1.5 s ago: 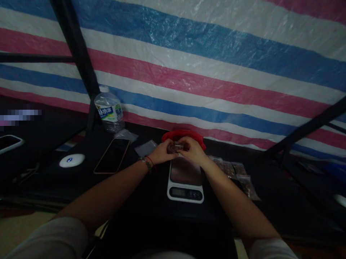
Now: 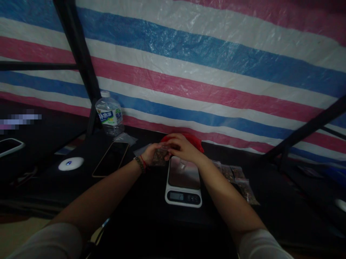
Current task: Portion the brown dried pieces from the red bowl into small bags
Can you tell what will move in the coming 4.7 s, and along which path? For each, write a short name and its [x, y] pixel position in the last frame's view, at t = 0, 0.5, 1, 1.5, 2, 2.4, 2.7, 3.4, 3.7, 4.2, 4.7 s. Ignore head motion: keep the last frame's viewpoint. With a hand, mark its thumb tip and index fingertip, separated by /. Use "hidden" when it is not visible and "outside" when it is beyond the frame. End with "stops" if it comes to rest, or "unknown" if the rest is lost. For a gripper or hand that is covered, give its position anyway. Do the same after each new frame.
small clear zip bag: [160, 154] [170, 144] [172, 146] [169, 148] [173, 148] [172, 148] [172, 148] [171, 146] [172, 148] stops
left hand: [162, 145]/[170, 149] [171, 150]/[172, 144] [171, 148]/[171, 143] [168, 142]/[168, 141] [169, 143]/[168, 143] [168, 142]/[167, 141] [168, 142]/[167, 141] [166, 141]/[165, 141] [169, 143]/[167, 142] [169, 144]/[168, 144] [170, 146]/[170, 146]
right hand: [169, 150]/[165, 146] [175, 139]/[175, 140] [177, 143]/[177, 145] [174, 145]/[173, 146] [176, 142]/[176, 144] [177, 142]/[176, 143] [176, 142]/[176, 144] [175, 143]/[176, 144] [175, 144]/[175, 144] [173, 145]/[173, 146] [172, 146]/[172, 147]

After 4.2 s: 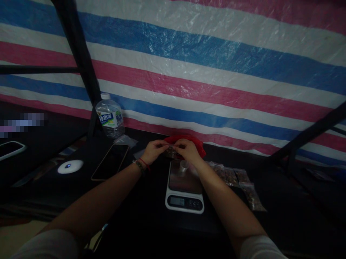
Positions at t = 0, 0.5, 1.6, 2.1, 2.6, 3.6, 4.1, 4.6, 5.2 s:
small clear zip bag: [171, 152] [172, 153] [199, 130] [254, 194] [255, 197] stops
small clear zip bag: hidden hidden hidden hidden hidden hidden hidden [155, 141] [171, 146]
left hand: [169, 146]/[169, 146] [170, 148]/[170, 148] [167, 143]/[167, 145] [170, 146]/[169, 147] [168, 145]/[169, 146] [162, 138]/[161, 142] unknown
right hand: [173, 147]/[174, 148] [172, 148]/[173, 149] [208, 128]/[206, 129] [255, 176]/[249, 172] [229, 199]/[231, 185] [239, 197]/[236, 184] [220, 174]/[222, 163] [190, 142]/[184, 138] [174, 148]/[171, 148]

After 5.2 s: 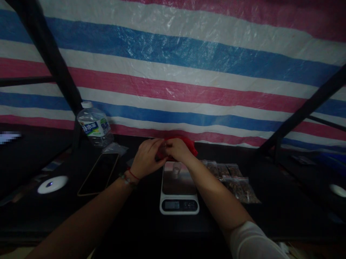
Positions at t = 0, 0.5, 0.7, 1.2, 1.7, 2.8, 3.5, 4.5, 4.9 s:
small clear plastic cup: [177, 169] [177, 169] [177, 169] [177, 169] [177, 169] [177, 169] [176, 159] hidden hidden
small clear zip bag: [162, 150] [160, 152] [158, 152] [153, 161] [152, 171] stops
left hand: [166, 157]/[164, 141] [163, 156]/[164, 144] [161, 155]/[161, 145] [157, 165]/[160, 160] [157, 149]/[159, 147] [163, 149]/[168, 146] [178, 162]/[177, 158] [176, 154]/[175, 153] [178, 153]/[177, 151]
right hand: [165, 151]/[162, 152] [167, 144]/[165, 149] [178, 140]/[174, 143] [172, 155]/[170, 149] [175, 149]/[172, 148] [190, 143]/[185, 141] [171, 157]/[167, 155] [180, 149]/[178, 147] [177, 149]/[173, 145]

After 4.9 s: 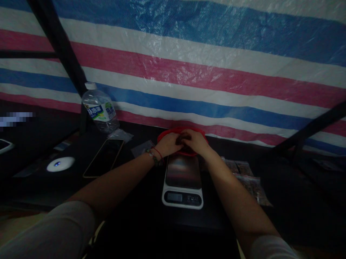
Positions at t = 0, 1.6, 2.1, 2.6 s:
right hand: [183, 139]/[179, 135] [183, 148]/[179, 148] [182, 141]/[178, 140] [179, 141]/[179, 138]

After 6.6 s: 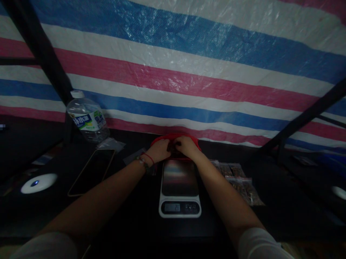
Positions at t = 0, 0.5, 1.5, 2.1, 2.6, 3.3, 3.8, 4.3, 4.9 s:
right hand: [177, 147]/[172, 145] [174, 147]/[168, 146] [179, 152]/[176, 153] [177, 154]/[174, 154] [178, 146]/[173, 144] [174, 149]/[169, 146] [177, 144]/[171, 145] [177, 146]/[171, 147] [179, 144]/[175, 144]

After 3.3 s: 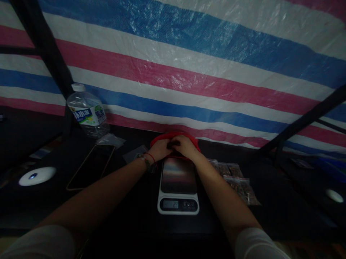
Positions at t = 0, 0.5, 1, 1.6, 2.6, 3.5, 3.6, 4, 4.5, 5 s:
right hand: [174, 147]/[169, 144] [177, 142]/[171, 143] [177, 145]/[171, 145] [179, 143]/[175, 142] [177, 143]/[173, 145] [181, 143]/[177, 142] [179, 147]/[177, 147] [177, 148]/[175, 149] [177, 143]/[172, 143] [178, 141]/[173, 141]

